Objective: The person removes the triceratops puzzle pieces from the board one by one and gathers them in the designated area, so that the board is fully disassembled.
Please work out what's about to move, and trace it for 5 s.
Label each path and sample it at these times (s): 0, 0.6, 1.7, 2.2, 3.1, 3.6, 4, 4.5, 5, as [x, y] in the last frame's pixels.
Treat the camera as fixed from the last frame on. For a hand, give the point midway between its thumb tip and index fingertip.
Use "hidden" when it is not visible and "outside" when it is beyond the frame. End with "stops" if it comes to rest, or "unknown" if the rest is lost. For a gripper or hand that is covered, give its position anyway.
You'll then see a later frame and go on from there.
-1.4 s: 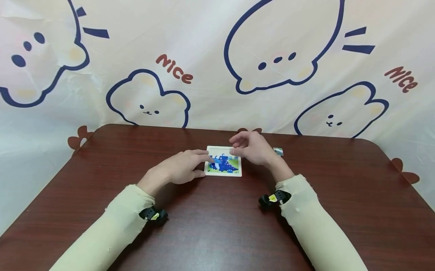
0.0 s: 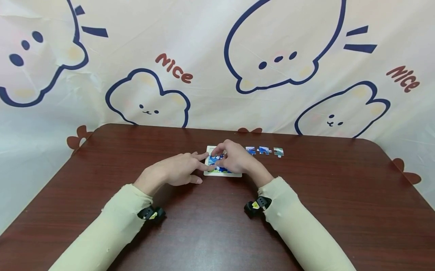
light blue puzzle piece with dinosaur face: [213, 160] [213, 160] [214, 158] [213, 159] [215, 154] [214, 154] [221, 149] [228, 144] [234, 143]
right hand: [209, 160] [209, 160] [209, 158] [209, 158] [212, 154] [212, 153] [217, 147] [225, 143] [232, 141]

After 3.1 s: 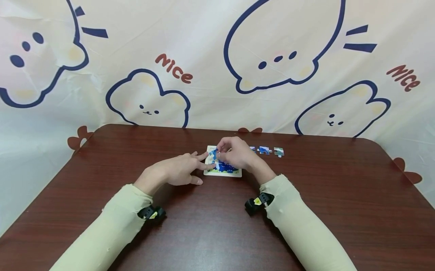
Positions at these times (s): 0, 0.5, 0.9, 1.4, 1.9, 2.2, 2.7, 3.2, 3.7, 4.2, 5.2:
light blue puzzle piece with dinosaur face: [215, 154] [214, 154] [221, 149] [228, 144] [234, 142] [238, 143] [247, 148] [251, 155] [252, 160] stops
right hand: [212, 154] [212, 153] [217, 147] [225, 142] [232, 141] [237, 141] [245, 148] [249, 155] stops

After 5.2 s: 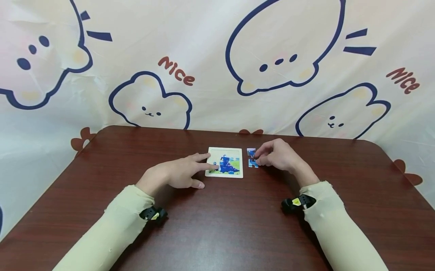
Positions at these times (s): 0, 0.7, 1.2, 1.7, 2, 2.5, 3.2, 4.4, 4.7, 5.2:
right hand: [251, 159] [228, 156] [222, 158] stops

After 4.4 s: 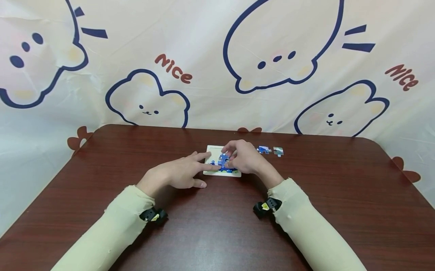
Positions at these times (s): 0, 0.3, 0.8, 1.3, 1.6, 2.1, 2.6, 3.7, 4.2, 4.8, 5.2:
dark blue puzzle piece with dinosaur body: [224, 159] [225, 159] [225, 158] [226, 157] [227, 157] [229, 154] [237, 150] [263, 155] [266, 160] stops
right hand: [219, 159] [221, 159] [221, 158] [222, 157] [222, 156] [224, 153] [232, 149] [260, 154] [264, 158] stops

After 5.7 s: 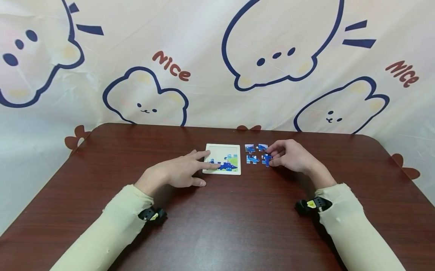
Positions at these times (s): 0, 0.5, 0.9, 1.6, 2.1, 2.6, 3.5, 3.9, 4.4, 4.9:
right hand: [264, 157] [264, 156] [263, 156] [255, 149] [238, 149] [228, 155] [227, 159] stops

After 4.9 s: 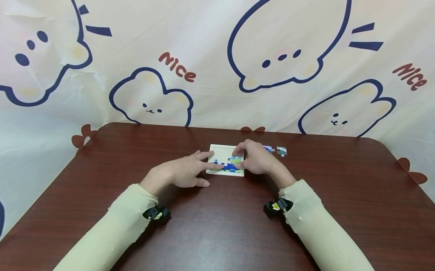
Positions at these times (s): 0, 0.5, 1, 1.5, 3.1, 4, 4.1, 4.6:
green and pale blue puzzle piece: [237, 160] [236, 160] [236, 159] [237, 158] [236, 158] [241, 154] [245, 152] [264, 150]
right hand: [231, 161] [230, 161] [231, 161] [231, 159] [231, 160] [236, 153] [239, 152] [259, 150]

